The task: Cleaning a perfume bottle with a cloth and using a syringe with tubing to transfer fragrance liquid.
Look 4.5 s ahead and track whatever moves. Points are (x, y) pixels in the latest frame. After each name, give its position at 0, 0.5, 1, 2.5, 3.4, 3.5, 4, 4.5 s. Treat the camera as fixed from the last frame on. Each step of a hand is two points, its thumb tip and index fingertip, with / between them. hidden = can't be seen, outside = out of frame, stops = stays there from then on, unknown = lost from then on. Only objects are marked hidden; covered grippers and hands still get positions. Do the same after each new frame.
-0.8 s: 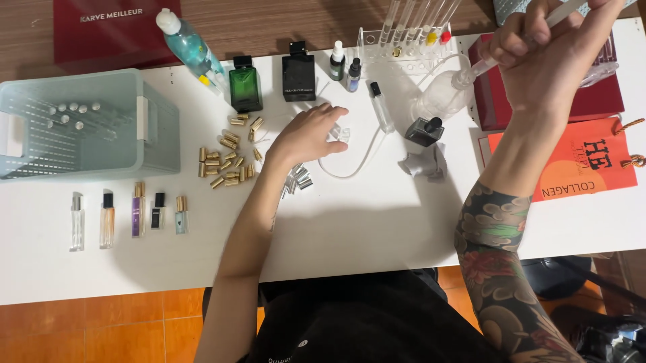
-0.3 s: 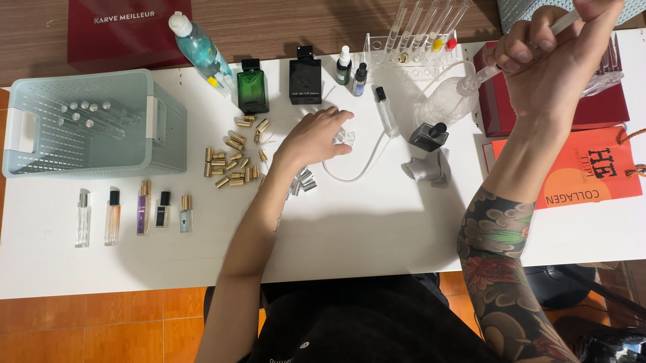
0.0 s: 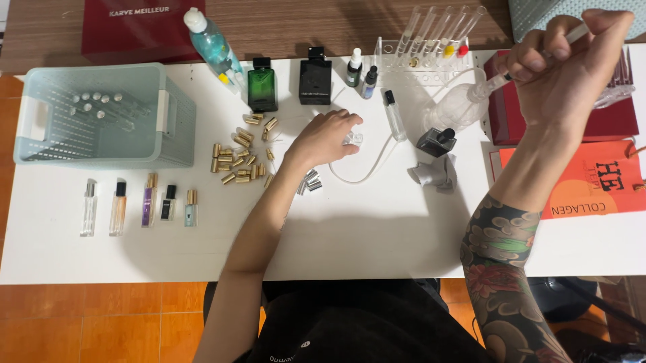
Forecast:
clear plastic syringe: (540, 58) (541, 57) (549, 56) (493, 63) (458, 81) (455, 82) (435, 81) (490, 66)
small clear glass bottle: (353, 137) (354, 137) (356, 138) (387, 117) (390, 124) (391, 124) (389, 122) (361, 135)
left hand: (355, 151)/(358, 123) (355, 150)/(357, 128) (356, 150)/(356, 132) (394, 130)/(391, 105) (397, 135)/(395, 111) (396, 135)/(394, 112) (394, 133)/(384, 115) (368, 143)/(369, 126)
right hand: (602, 20)/(576, 63) (605, 19)/(573, 74) (619, 18)/(577, 73) (570, 27)/(520, 75) (513, 41)/(502, 85) (508, 45)/(497, 77) (470, 62)/(461, 42) (508, 55)/(517, 36)

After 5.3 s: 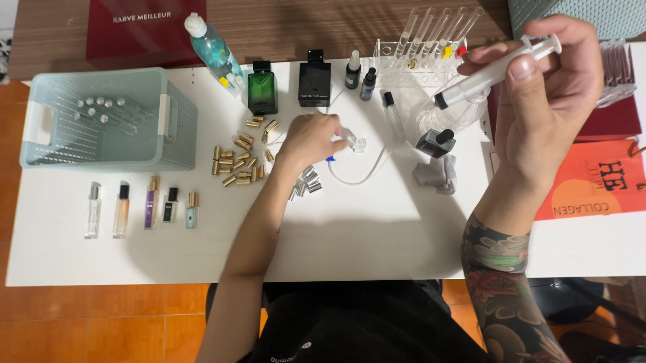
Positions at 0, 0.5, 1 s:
left hand: (345, 146)/(337, 137) (336, 129)/(323, 128) (338, 130)/(330, 123)
right hand: (521, 55)/(530, 42) (511, 61)/(522, 45) (506, 64)/(519, 47)

